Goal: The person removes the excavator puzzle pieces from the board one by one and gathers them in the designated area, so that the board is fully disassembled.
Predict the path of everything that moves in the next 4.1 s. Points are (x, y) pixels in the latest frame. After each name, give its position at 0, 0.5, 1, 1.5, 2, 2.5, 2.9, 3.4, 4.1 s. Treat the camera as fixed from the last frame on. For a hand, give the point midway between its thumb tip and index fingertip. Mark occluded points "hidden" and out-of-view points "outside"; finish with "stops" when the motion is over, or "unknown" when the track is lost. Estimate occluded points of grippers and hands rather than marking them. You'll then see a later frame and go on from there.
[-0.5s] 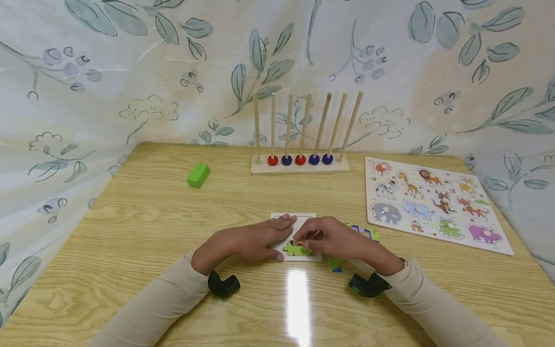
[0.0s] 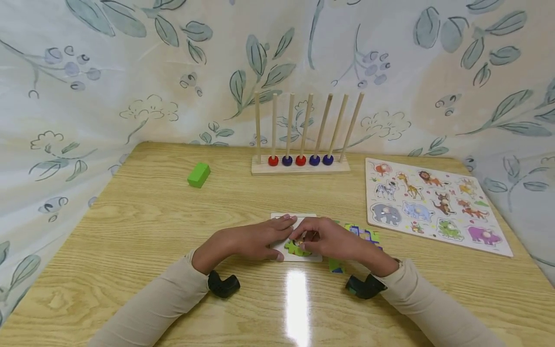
green excavator puzzle edge piece with side tabs: (295, 248) (295, 250) (300, 249) (315, 251) (331, 255) (344, 265) (356, 272) stops
right hand: (297, 244) (296, 246) (302, 243) (318, 245) (332, 248) (345, 257) (356, 264) (361, 265) (362, 259)

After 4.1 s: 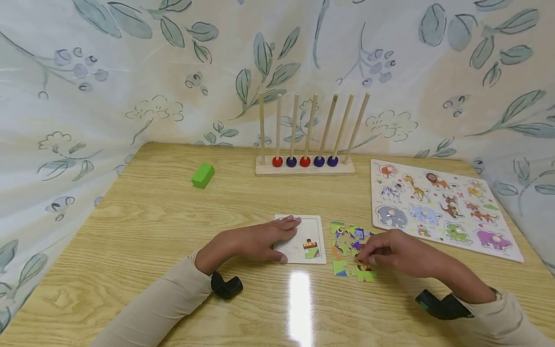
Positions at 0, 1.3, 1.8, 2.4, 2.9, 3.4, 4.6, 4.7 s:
right hand: (366, 261) (323, 243) (318, 241) (315, 241) (314, 240) (314, 242) (310, 246) (309, 248)

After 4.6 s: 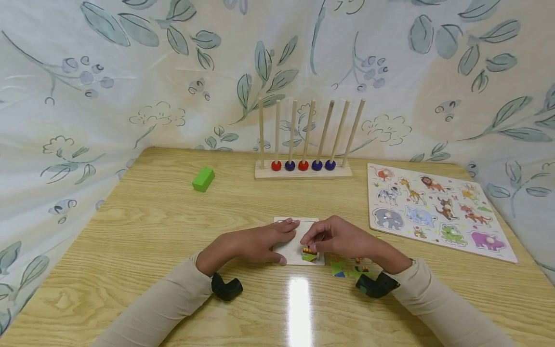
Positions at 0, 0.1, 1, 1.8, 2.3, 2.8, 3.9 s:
green puzzle corner piece with red-orange stripe: (310, 254) (309, 254) (313, 250) (337, 249) (354, 251) (372, 258) (385, 277)
right hand: (308, 247) (308, 250) (313, 242) (337, 240) (355, 243) (372, 248) (386, 265)

